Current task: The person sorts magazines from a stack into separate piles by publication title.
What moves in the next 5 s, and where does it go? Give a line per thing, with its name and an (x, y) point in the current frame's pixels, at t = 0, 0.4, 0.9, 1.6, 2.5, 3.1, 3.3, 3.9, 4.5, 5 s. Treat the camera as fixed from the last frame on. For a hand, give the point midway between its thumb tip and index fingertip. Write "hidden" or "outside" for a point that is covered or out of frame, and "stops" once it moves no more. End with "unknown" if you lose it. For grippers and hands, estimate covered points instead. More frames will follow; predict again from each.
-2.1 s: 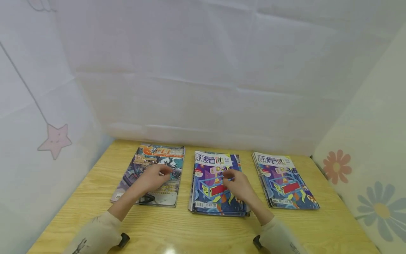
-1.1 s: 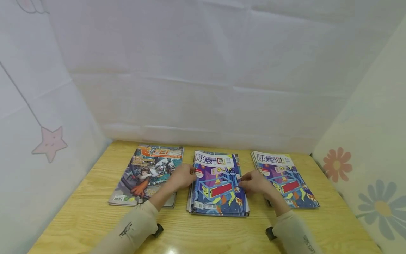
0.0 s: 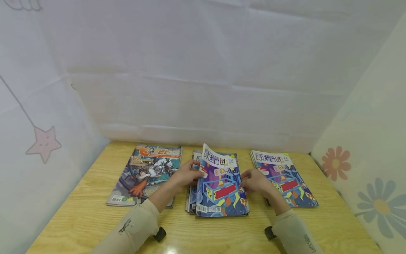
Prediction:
purple illustrated magazine: (221, 183) (221, 179) (222, 172) (230, 163) (271, 169) (284, 176) (286, 174) (285, 177) stops
left hand: (198, 169) (198, 163) (195, 158) (202, 154) (241, 176) (262, 183) (263, 183) (261, 181) (243, 173) (218, 172)
right hand: (235, 182) (235, 178) (239, 168) (251, 169) (290, 177) (304, 182) (304, 179) (304, 180) (281, 171) (251, 175)

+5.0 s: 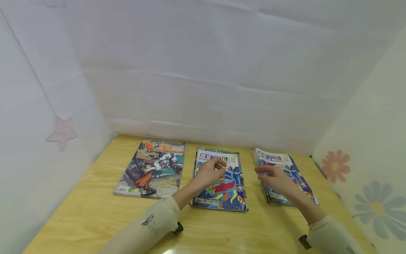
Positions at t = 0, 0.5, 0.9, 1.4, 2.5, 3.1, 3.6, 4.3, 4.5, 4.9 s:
purple illustrated magazine: (219, 179) (219, 179) (220, 180) (221, 179) (221, 176) (224, 166) (224, 163) (246, 164) (259, 166) (280, 169)
left hand: (221, 169) (199, 166) (196, 167) (196, 165) (198, 168) (198, 161) (199, 159) (222, 162) (236, 164) (255, 168)
right hand: (252, 173) (237, 172) (236, 178) (235, 180) (237, 177) (239, 162) (242, 166) (264, 167) (277, 170) (297, 171)

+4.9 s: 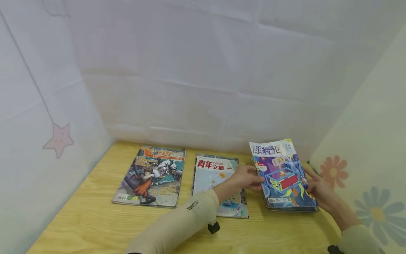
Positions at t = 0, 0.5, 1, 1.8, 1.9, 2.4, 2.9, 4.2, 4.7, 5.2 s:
purple illustrated magazine: (281, 174) (288, 180) (288, 181) (294, 181) stops
white and blue magazine with red title: (218, 185) (218, 185) (218, 185) (218, 185) (218, 185) (218, 185) (218, 185) (223, 184) (221, 179) (224, 171)
left hand: (255, 174) (264, 181) (263, 183) (243, 170) (239, 169) (213, 166) (195, 170) (200, 167) (199, 167) (200, 159)
right hand: (298, 177) (305, 178) (300, 181) (292, 174) (285, 173) (252, 174) (239, 176) (236, 183) (237, 180) (239, 171)

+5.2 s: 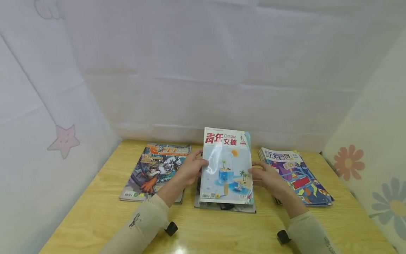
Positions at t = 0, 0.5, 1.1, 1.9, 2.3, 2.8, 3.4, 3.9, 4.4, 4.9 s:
white and blue magazine with red title: (226, 167) (243, 157) (269, 165) (293, 176) stops
comic magazine with orange title: (225, 207) (225, 207) (225, 207) (225, 207) (225, 207) (225, 207) (225, 207) (225, 207) (225, 207) (224, 179)
left hand: (203, 155) (216, 150) (245, 156) (265, 167) (266, 166) (264, 164) (239, 158) (213, 161) (199, 164) (198, 165)
right hand: (245, 166) (260, 158) (288, 164) (310, 172) (313, 174) (314, 168) (285, 161) (257, 169) (248, 176) (245, 178)

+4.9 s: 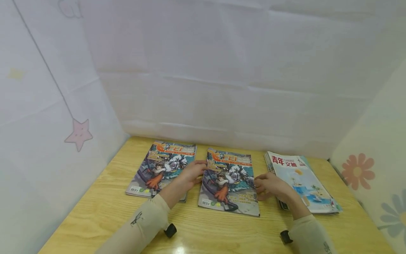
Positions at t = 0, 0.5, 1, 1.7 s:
comic magazine with orange title: (229, 181) (232, 180) (226, 176) (205, 176)
left hand: (203, 164) (207, 171) (199, 171) (176, 170)
right hand: (249, 180) (249, 181) (249, 175) (227, 173)

